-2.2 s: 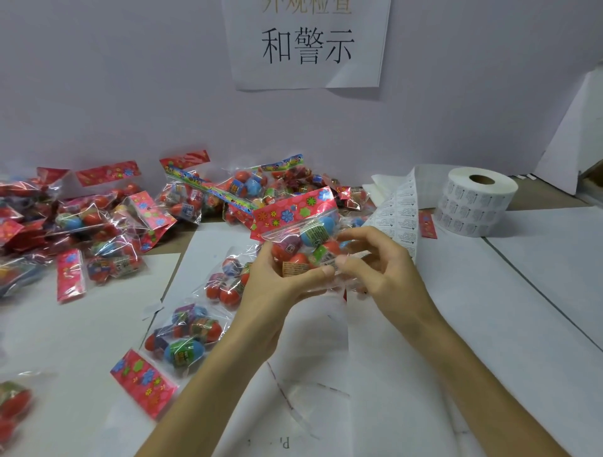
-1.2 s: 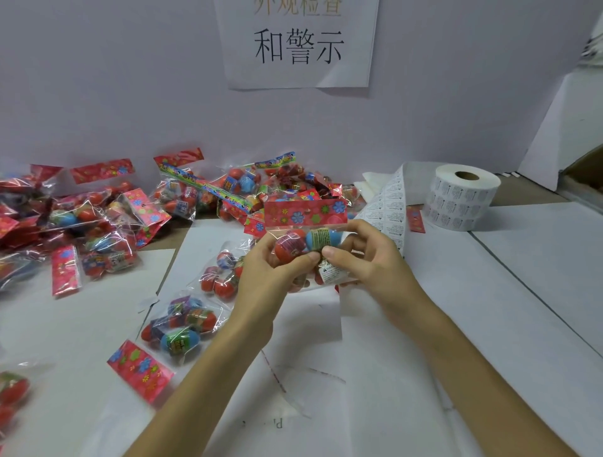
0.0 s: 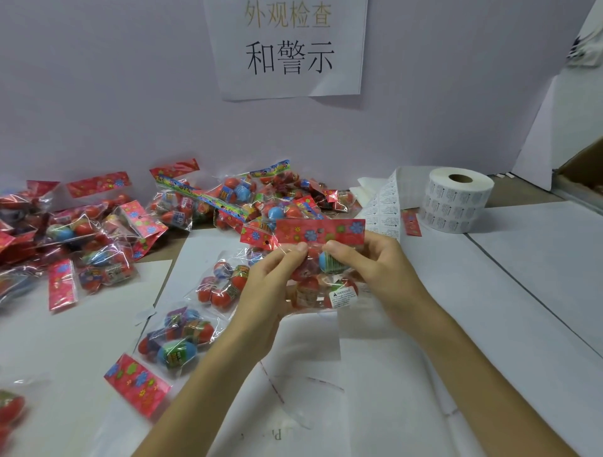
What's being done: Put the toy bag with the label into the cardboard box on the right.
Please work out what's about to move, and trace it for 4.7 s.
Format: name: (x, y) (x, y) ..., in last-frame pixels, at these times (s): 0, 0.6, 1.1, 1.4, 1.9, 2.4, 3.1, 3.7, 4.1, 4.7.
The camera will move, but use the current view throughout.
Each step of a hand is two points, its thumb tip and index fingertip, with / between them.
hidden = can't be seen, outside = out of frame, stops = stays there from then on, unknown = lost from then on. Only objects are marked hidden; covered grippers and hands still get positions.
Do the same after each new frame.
clear toy egg bag with red header: (318, 262) (319, 272) (300, 260) (294, 253) (296, 253) (293, 252) (301, 262) (335, 260) (464, 189) hidden
left hand: (307, 247)/(317, 251) (305, 252)/(318, 264) (287, 243)/(303, 254) (278, 239)/(294, 249) (279, 238)/(296, 250) (277, 237)/(291, 246) (290, 243)/(307, 261) (313, 259)/(311, 250) unknown
right hand: (325, 244)/(322, 236) (325, 253)/(327, 252) (320, 247)/(318, 257) (319, 276)/(313, 266) (307, 280)/(307, 264) (316, 272)/(305, 262) (329, 240)/(315, 250) (355, 245)/(350, 245) (493, 179)/(487, 173) (455, 203)/(444, 199)

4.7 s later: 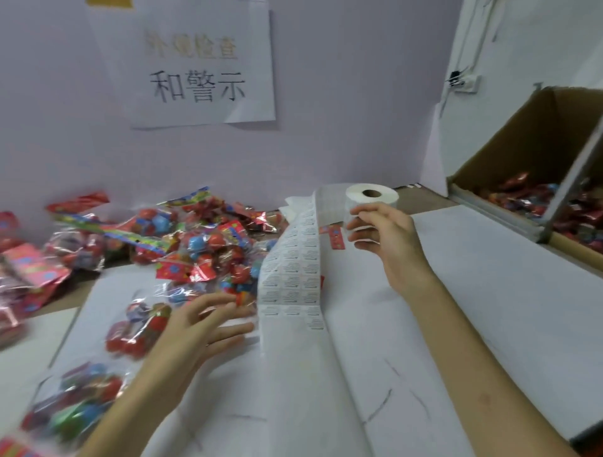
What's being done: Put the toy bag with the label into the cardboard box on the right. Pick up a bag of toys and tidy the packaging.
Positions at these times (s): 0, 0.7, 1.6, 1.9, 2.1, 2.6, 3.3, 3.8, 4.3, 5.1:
clear toy egg bag with red header: (237, 281) (237, 281) (231, 269) (245, 279) (246, 285) (241, 293) (230, 312) (184, 313) (171, 325) (171, 325)
long white label sheet strip: (290, 316) (290, 316) (290, 316) (290, 316) (290, 316) (290, 316) (290, 316) (308, 313) (293, 302) (240, 306)
left hand: (245, 304)/(246, 294) (227, 314)/(219, 279) (206, 282)/(214, 288) (241, 286)/(245, 283) (245, 301)/(245, 289) (244, 305)/(241, 294) (223, 286)/(230, 294) (178, 288)/(158, 271) (274, 303)/(264, 296) (255, 305)/(263, 298)
right hand: (360, 219)/(349, 217) (252, 295)/(257, 261) (247, 276)/(248, 259) (254, 270)/(251, 269) (251, 273)/(249, 273) (251, 283)/(248, 278) (241, 295)/(241, 286) (308, 260)/(326, 241) (309, 250)/(310, 228) (260, 278)/(260, 272)

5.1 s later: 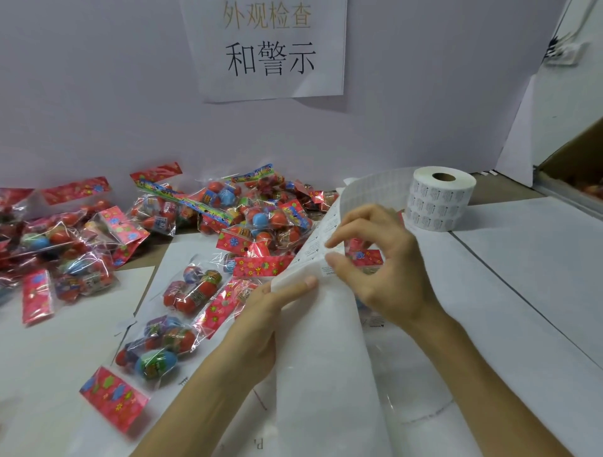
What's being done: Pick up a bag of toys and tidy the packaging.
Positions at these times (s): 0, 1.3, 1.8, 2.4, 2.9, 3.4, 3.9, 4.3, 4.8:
long white label sheet strip: (314, 278) (311, 272) (314, 269) (318, 270) (336, 298) stops
small white warning label: (330, 269) (335, 261) (336, 253) (346, 252) (348, 244) (315, 260) (308, 268) (288, 244) (306, 259)
left hand: (321, 280)/(326, 275) (316, 292)/(321, 269) (323, 297)/(318, 275) (322, 300)/(314, 265) (312, 268)/(320, 247) (292, 254)/(323, 255) (314, 267)/(318, 247) (281, 248)/(280, 224) (302, 252)/(299, 238)
right hand: (328, 254)/(330, 247) (320, 265)/(329, 261) (332, 248)/(339, 263) (337, 257)/(344, 259) (346, 226)/(341, 215) (324, 249)/(323, 230) (312, 265)/(313, 248) (321, 247)/(317, 249) (308, 257)/(311, 267)

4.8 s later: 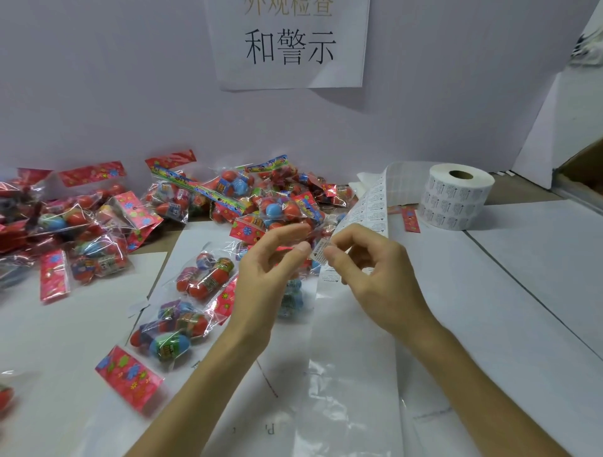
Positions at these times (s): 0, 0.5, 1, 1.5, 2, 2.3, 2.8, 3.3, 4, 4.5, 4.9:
clear toy egg bag with red header: (283, 287) (283, 287) (283, 287) (279, 288) (273, 235) (290, 227) (269, 224) (263, 223) (262, 221) (263, 224) (265, 230)
small white warning label: (321, 250) (317, 245) (330, 237) (331, 226) (338, 216) (337, 216) (342, 205) (310, 235) (308, 238) (307, 241) (307, 246)
left hand: (318, 243)/(316, 229) (310, 243)/(314, 241) (248, 230)/(262, 220) (285, 269)/(257, 240) (269, 236)/(261, 227) (286, 233)/(285, 219) (292, 244)/(291, 230) (291, 241)/(288, 230) (297, 246)/(291, 231) (298, 246)/(287, 233) (299, 252)/(288, 238)
right hand: (324, 248)/(327, 258) (323, 244)/(324, 236) (334, 234)/(337, 237) (340, 239)/(338, 230) (334, 238)/(344, 219) (325, 242)/(340, 219) (355, 228)/(340, 215) (341, 236)/(316, 240) (337, 240)/(311, 242) (336, 242)/(312, 244) (337, 242)/(318, 247)

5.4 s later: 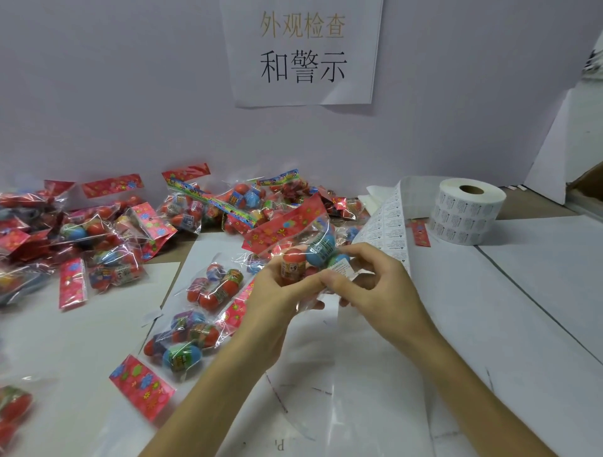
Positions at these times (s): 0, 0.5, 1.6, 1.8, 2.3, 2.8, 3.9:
clear toy egg bag with red header: (299, 245) (302, 248) (296, 245) (297, 246) (295, 246) (297, 254) (307, 261)
small white warning label: (341, 270) (344, 268) (334, 264) (329, 269) (326, 269) (329, 278) (330, 281)
left hand: (330, 274)/(326, 256) (332, 278)/(323, 260) (320, 265)/(316, 252) (321, 266)/(317, 256) (329, 282)/(318, 252) (320, 263)/(316, 255) (321, 266)/(314, 253)
right hand: (324, 269)/(332, 255) (331, 266)/(333, 263) (326, 272)/(327, 257) (334, 265)/(327, 257) (336, 270)/(325, 256) (329, 268)/(328, 263) (328, 270)/(331, 270)

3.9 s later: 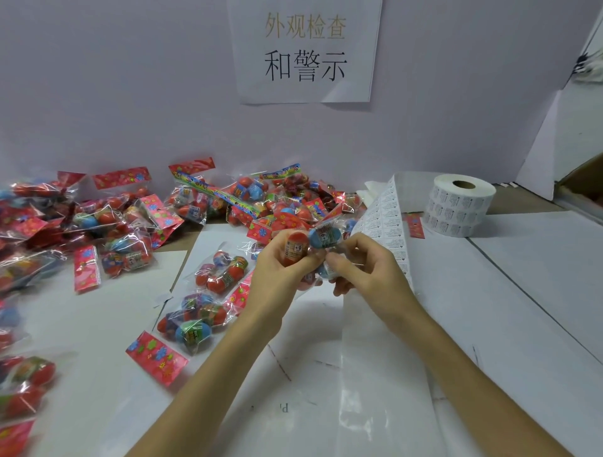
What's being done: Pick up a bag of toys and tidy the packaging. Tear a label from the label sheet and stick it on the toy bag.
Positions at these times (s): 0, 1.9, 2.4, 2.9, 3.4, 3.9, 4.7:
clear toy egg bag with red header: (309, 247) (346, 260) (526, 160) hidden hidden hidden hidden
left hand: (322, 251)/(316, 239) (336, 259)/(335, 252) unknown
right hand: (329, 254)/(331, 254) (353, 256)/(354, 251) (527, 177)/(527, 168) (456, 214)/(448, 208) (279, 190)/(296, 155) (270, 225)/(283, 184) (328, 164)/(331, 171)

